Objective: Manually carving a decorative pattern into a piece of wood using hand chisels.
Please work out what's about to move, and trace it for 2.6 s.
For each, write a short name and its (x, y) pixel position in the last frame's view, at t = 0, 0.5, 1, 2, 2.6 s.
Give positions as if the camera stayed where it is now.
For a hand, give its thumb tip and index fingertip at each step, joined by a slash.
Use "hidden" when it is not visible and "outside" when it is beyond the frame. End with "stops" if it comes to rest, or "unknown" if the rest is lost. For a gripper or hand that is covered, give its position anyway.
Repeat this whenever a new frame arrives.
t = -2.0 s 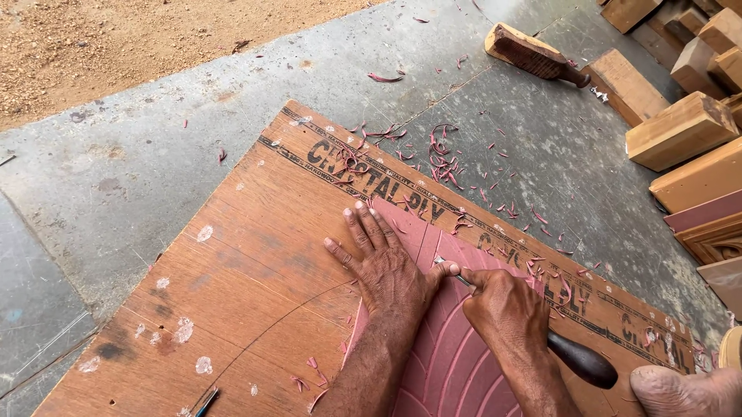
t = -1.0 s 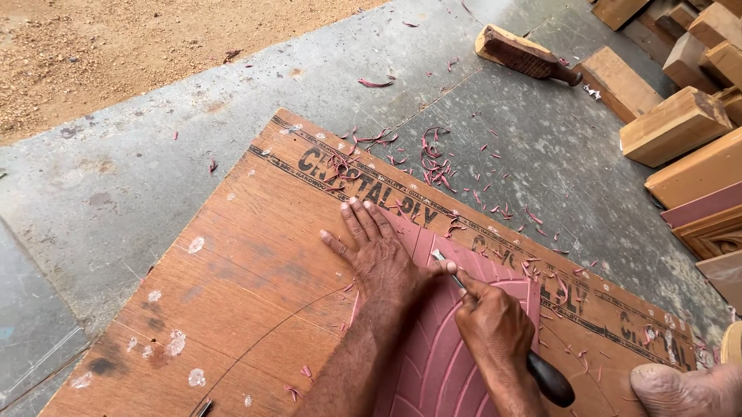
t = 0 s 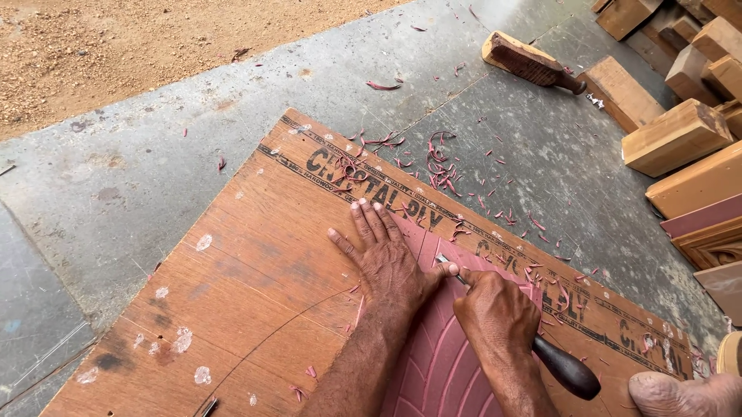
steel chisel with bulbous dark handle: (529, 336) (531, 331) (537, 326) (538, 320) (550, 302)
left hand: (460, 268)/(375, 207) (459, 267)/(375, 205) (463, 261)/(374, 205) (461, 258)/(373, 203) (465, 248)/(372, 202)
right hand: (479, 294)/(469, 274) (478, 292)/(468, 272) (481, 287)/(470, 268) (485, 281)/(473, 262) (492, 275)/(479, 255)

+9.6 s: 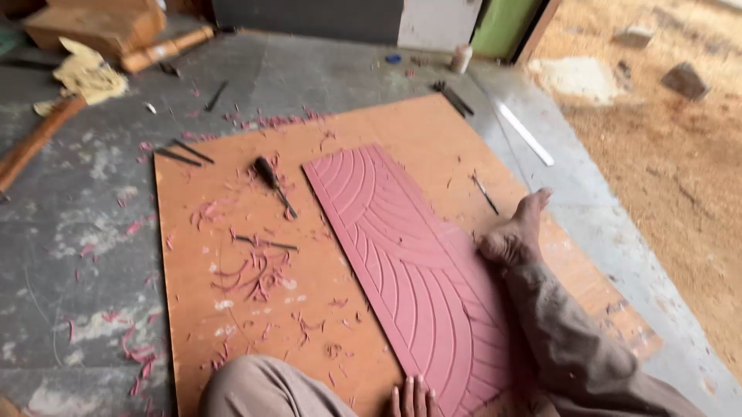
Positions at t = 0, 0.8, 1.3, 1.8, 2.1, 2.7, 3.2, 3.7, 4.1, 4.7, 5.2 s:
steel chisel with bulbous dark handle: hidden outside (456, 415) (455, 416) (453, 415) (449, 414) (446, 413) (449, 410) (443, 408) stops
left hand: outside/(432, 393) outside/(377, 390) outside/(375, 385) outside/(378, 387) outside/(376, 386) (442, 415)/(372, 386) (439, 414)/(371, 383) (443, 412)/(373, 382) (436, 406)/(370, 380) (434, 402)/(371, 381) (430, 399)/(370, 380)
right hand: (541, 200)/(552, 203) outside/(467, 405) outside/(444, 409) outside/(441, 407) outside/(439, 406) outside/(435, 403) outside/(434, 403) outside/(436, 400) outside/(429, 396) stops

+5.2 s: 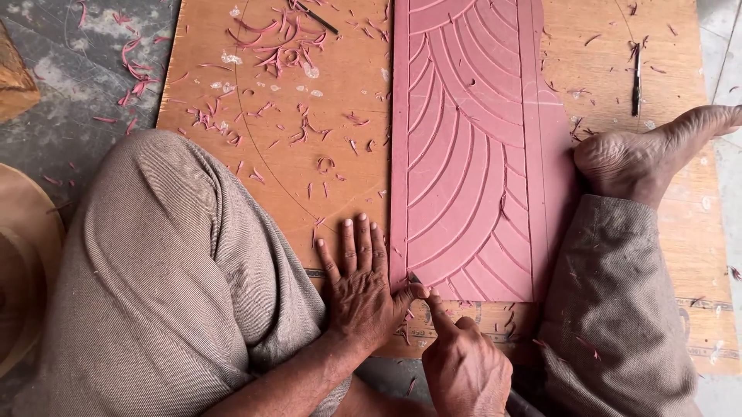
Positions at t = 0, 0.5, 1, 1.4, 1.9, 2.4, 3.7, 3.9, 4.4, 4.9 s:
steel chisel with bulbous dark handle: (441, 310) (439, 312) (440, 307) (439, 309) (439, 306) (437, 305) (443, 298) (443, 302) (444, 299) (456, 321)
left hand: (429, 289)/(370, 225) (430, 293)/(371, 225) (429, 287)/(371, 222) (427, 289)/(371, 221) (428, 285)/(371, 218) (426, 283)/(370, 219) (426, 273)/(370, 219) (428, 279)/(372, 219) (426, 273)/(372, 220) (424, 269)/(371, 219)
right hand: (449, 342)/(433, 288) (450, 345)/(431, 290) (447, 341)/(431, 283) (449, 342)/(431, 287) (445, 339)/(430, 282) (442, 338)/(430, 281) (443, 323)/(435, 282) (448, 330)/(435, 281) (444, 327)/(434, 277) (443, 317)/(433, 272)

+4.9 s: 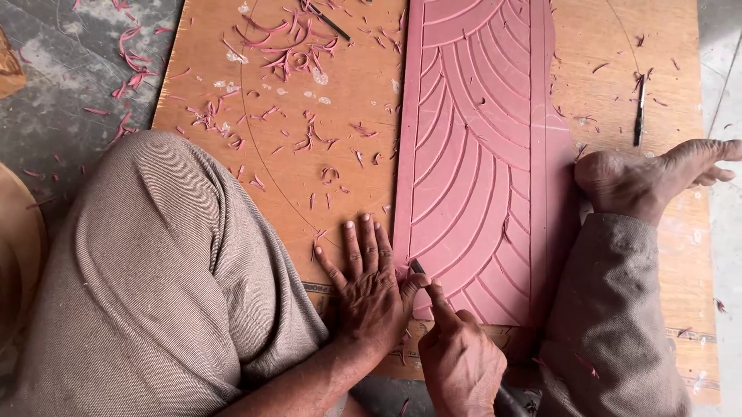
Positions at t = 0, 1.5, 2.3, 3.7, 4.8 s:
steel chisel with bulbous dark handle: (458, 330) (445, 305) (450, 305) (492, 323) (485, 316)
left hand: (427, 277)/(374, 225) (431, 277)/(380, 222) (431, 273)/(376, 217) (421, 262)/(369, 218) (422, 257)/(365, 214)
right hand: (444, 325)/(435, 280) (444, 329)/(435, 279) (450, 324)/(438, 270) (458, 303)/(428, 263) (460, 296)/(432, 261)

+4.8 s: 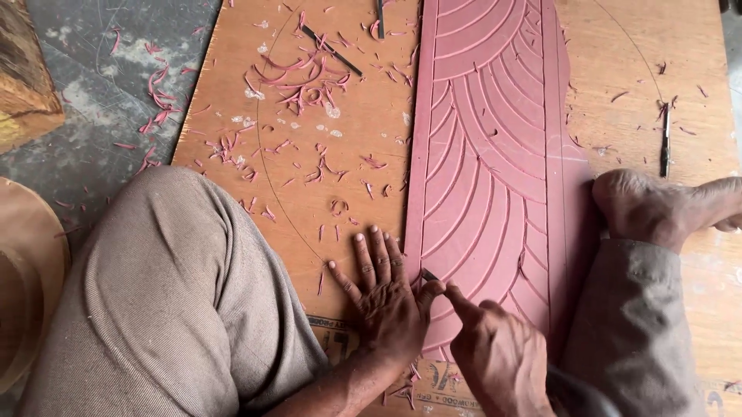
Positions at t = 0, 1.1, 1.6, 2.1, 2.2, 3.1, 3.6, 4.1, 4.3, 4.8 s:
steel chisel with bulbous dark handle: (504, 342) (539, 303) (518, 277) (497, 351) (493, 348) (511, 358) (521, 363) (520, 358) stops
left hand: (440, 280)/(383, 234) (440, 264)/(377, 226) (448, 333)/(368, 253) (431, 316)/(411, 278) (435, 322)/(418, 294) (448, 340)/(430, 341) (487, 320)/(415, 241) (484, 307)/(422, 236) unknown
right hand: (478, 320)/(449, 283) (488, 280)/(453, 264) (501, 302)/(481, 271) (499, 377)/(486, 321) (496, 375)/(483, 319) unknown

